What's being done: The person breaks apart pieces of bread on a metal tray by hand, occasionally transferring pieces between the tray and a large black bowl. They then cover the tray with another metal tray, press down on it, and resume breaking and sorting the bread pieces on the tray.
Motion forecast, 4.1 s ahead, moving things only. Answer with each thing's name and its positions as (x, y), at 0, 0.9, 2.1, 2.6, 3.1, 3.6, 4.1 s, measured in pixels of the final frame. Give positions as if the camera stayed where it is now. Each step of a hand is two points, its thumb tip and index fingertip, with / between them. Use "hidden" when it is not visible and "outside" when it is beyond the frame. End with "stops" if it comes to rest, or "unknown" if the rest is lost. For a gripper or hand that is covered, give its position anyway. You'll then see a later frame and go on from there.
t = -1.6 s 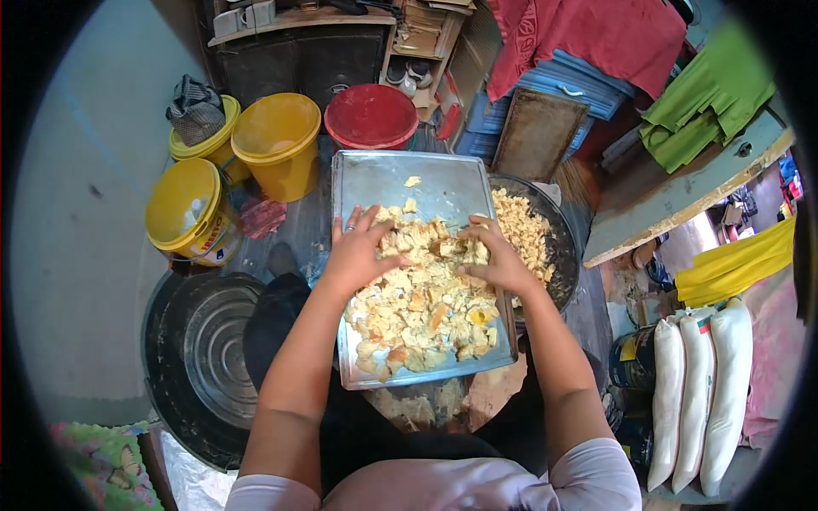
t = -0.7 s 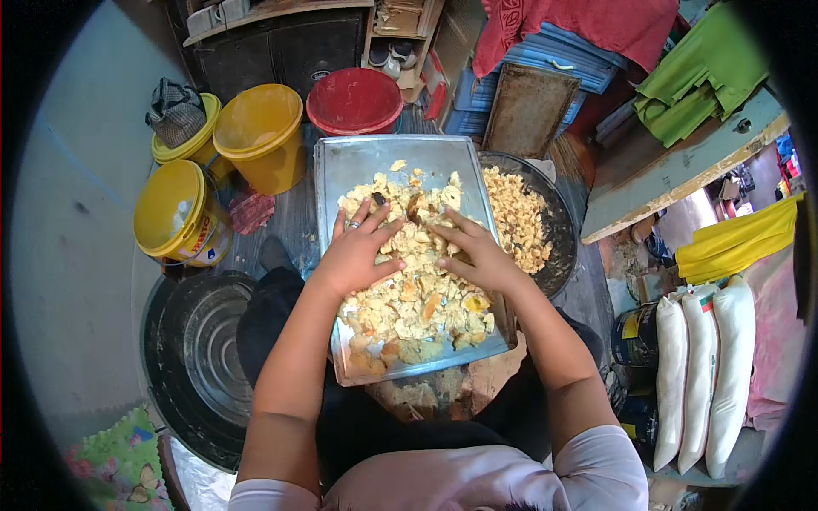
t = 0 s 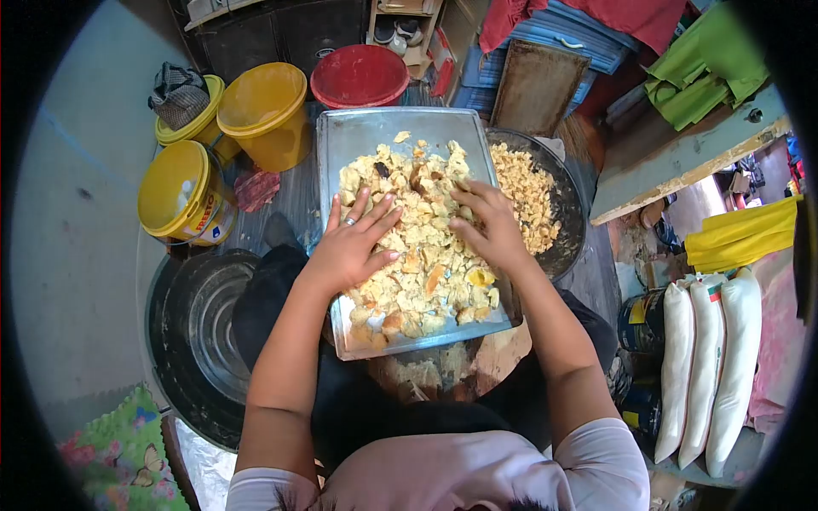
handful of bread pieces: hidden hidden hidden (494, 256) (500, 247) (521, 269) (524, 272)
left hand: (395, 254)/(398, 209) (305, 322)/(313, 284) (459, 344)/(462, 303) (486, 336)/(490, 306) (479, 314)/(478, 293) (474, 325)/(475, 308) (501, 330)/(509, 310)
right hand: (452, 224)/(454, 193) (346, 319)/(351, 309) (526, 246)/(540, 235) (486, 246)/(503, 246) (495, 242)/(498, 243) (519, 264)/(517, 254) (519, 265)/(524, 255)

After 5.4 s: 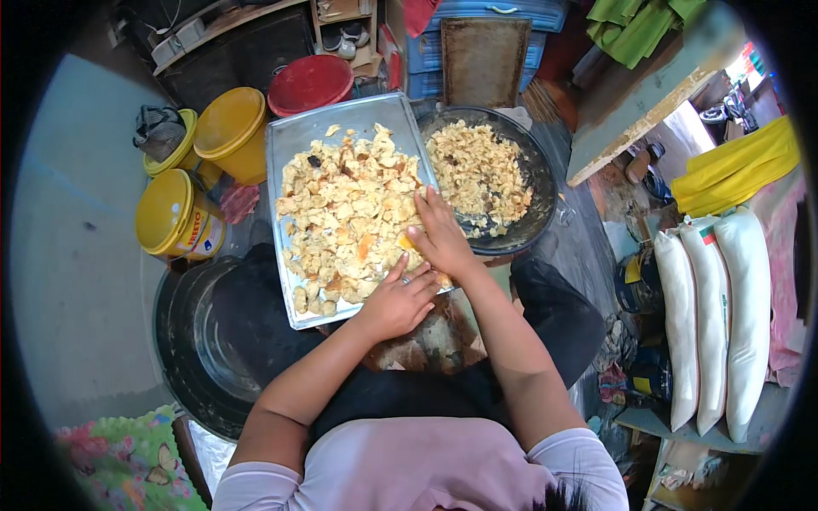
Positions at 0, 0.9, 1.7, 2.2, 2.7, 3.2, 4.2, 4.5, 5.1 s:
handful of bread pieces: hidden hidden hidden (474, 201) (495, 191) (518, 181) (294, 202) (285, 165) (286, 139)
left hand: (430, 304)/(438, 283) (366, 286)/(363, 259) (388, 292)/(388, 257) (324, 196)/(306, 171) (253, 176)/(262, 168) (245, 195)/(272, 176) (237, 219)/(269, 193) (239, 204)/(267, 182) (244, 161)/(269, 148)
right hand: (411, 226)/(418, 190) (397, 297)/(386, 264) (414, 282)/(413, 249) (462, 199)/(480, 187) (443, 217)/(450, 208) (512, 169)/(517, 167) (286, 221)/(292, 201) (276, 181)/(275, 172) (277, 152)/(277, 147)

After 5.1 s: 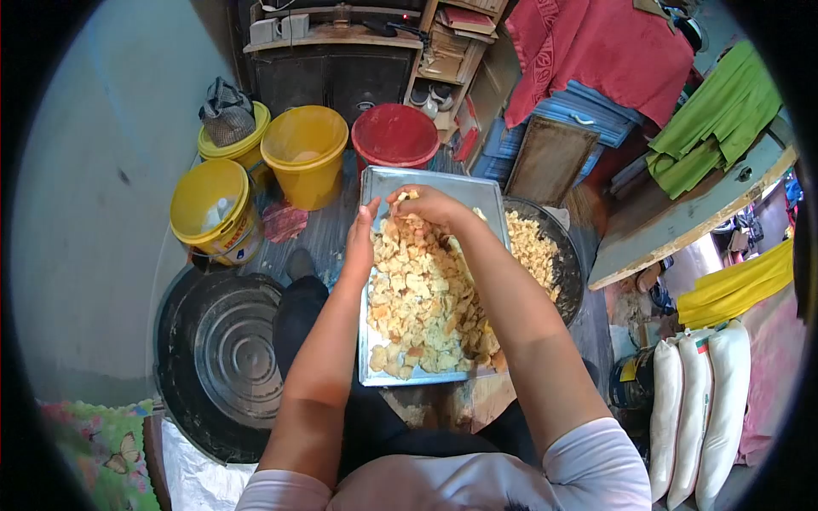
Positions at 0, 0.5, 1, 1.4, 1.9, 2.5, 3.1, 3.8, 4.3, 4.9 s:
handful of bread pieces: hidden hidden hidden hidden hidden hidden hidden (484, 279) (524, 289) (419, 169)
left hand: (360, 203)/(378, 196) (392, 203)/(393, 195) (411, 226)/(400, 204) (414, 232)/(405, 202) (416, 258)/(405, 222) (436, 254)/(430, 224) (418, 224)/(404, 198) (426, 210)/(397, 196) (399, 167)/(392, 168) (361, 155)/(383, 159)
right hand: (395, 206)/(390, 199) (415, 203)/(409, 182) (447, 212)/(444, 201) (452, 236)/(451, 227) (451, 234)/(444, 226) (461, 214)/(461, 205) (516, 284)/(528, 287) (468, 287)/(478, 271) (515, 288)/(520, 283) (420, 186)/(410, 173)

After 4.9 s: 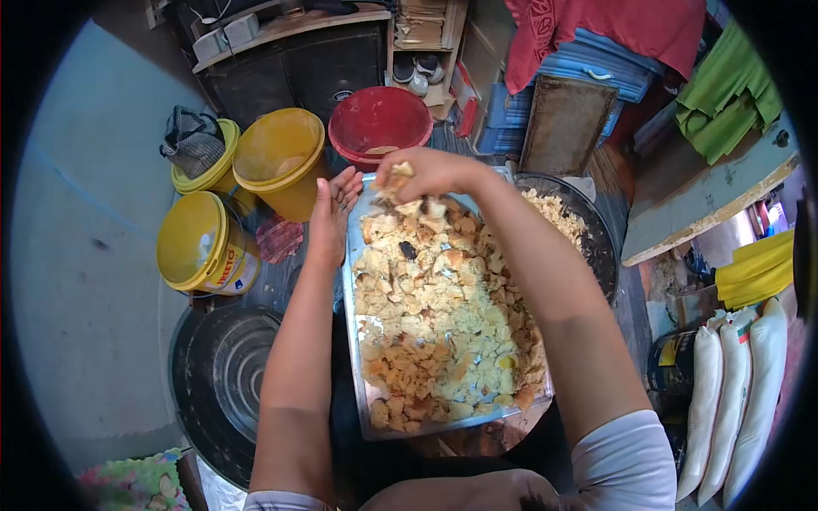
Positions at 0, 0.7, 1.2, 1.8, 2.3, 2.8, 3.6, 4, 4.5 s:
handful of bread pieces: (396, 176) (461, 182) hidden hidden hidden hidden hidden hidden hidden
left hand: (318, 174)/(354, 167) (400, 219)/(392, 181) (395, 219)/(394, 196) (397, 202)/(394, 193) (407, 256)/(407, 226) (397, 214)/(391, 198) (414, 195)/(415, 175) (385, 240)/(381, 214) (405, 247)/(404, 215)
right hand: (401, 201)/(386, 183) (452, 205)/(440, 175) (481, 239)/(474, 216) (464, 195)/(457, 173) (471, 207)/(465, 192) (507, 208)/(508, 195) (494, 186)/(497, 178) (486, 180)/(488, 169) (486, 201)/(491, 189)

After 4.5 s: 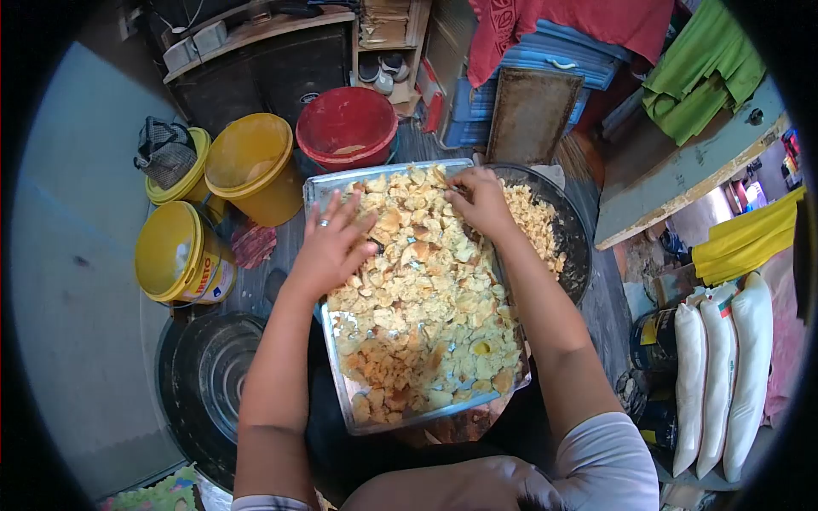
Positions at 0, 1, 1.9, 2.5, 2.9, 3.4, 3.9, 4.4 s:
handful of bread pieces: hidden hidden hidden hidden hidden (551, 264) (498, 299) (509, 183)
left hand: (371, 242)/(370, 211) (391, 262)/(388, 229) (373, 245)/(366, 215) (353, 219)/(339, 189) (339, 195)/(325, 167) (371, 241)/(359, 198) (291, 221)/(296, 205) (275, 177)/(302, 165)
right hand: (449, 192)/(454, 180) (474, 222)/(477, 198) (462, 186)/(466, 169) (457, 201)/(467, 164) (498, 308)/(510, 272) (551, 252)/(549, 247) (493, 301)/(495, 296) (505, 185)/(503, 178)

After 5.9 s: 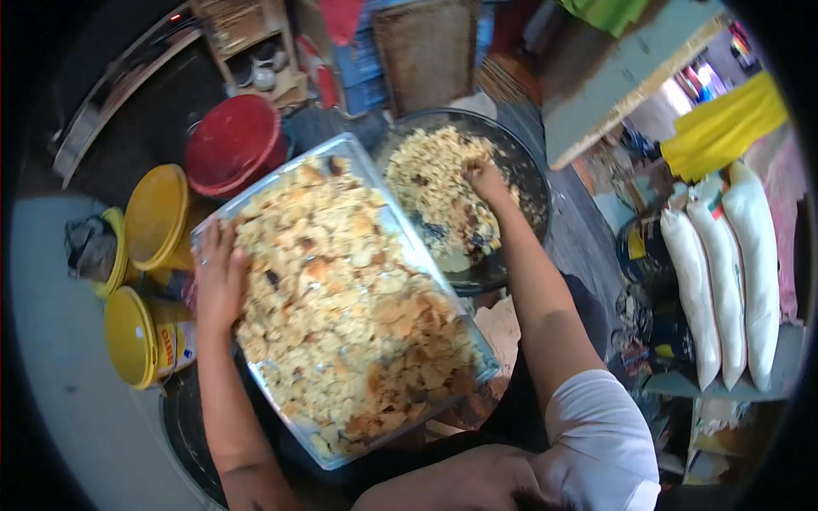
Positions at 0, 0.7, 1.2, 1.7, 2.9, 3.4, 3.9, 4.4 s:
handful of bread pieces: (474, 170) (452, 243) (360, 123) (339, 154) hidden hidden hidden hidden
left hand: (240, 248)/(225, 219) (231, 245)/(217, 215) (363, 191)/(346, 165) (317, 166)/(316, 142) (251, 383)/(228, 354) (194, 352)/(200, 330) stops
right hand: (460, 169)/(467, 163) (451, 249)/(450, 239) (352, 130)/(348, 121) (344, 155)/(329, 144) (292, 189)/(292, 168) (285, 174)/(283, 162) (281, 181)/(280, 172) (279, 168)/(280, 164)

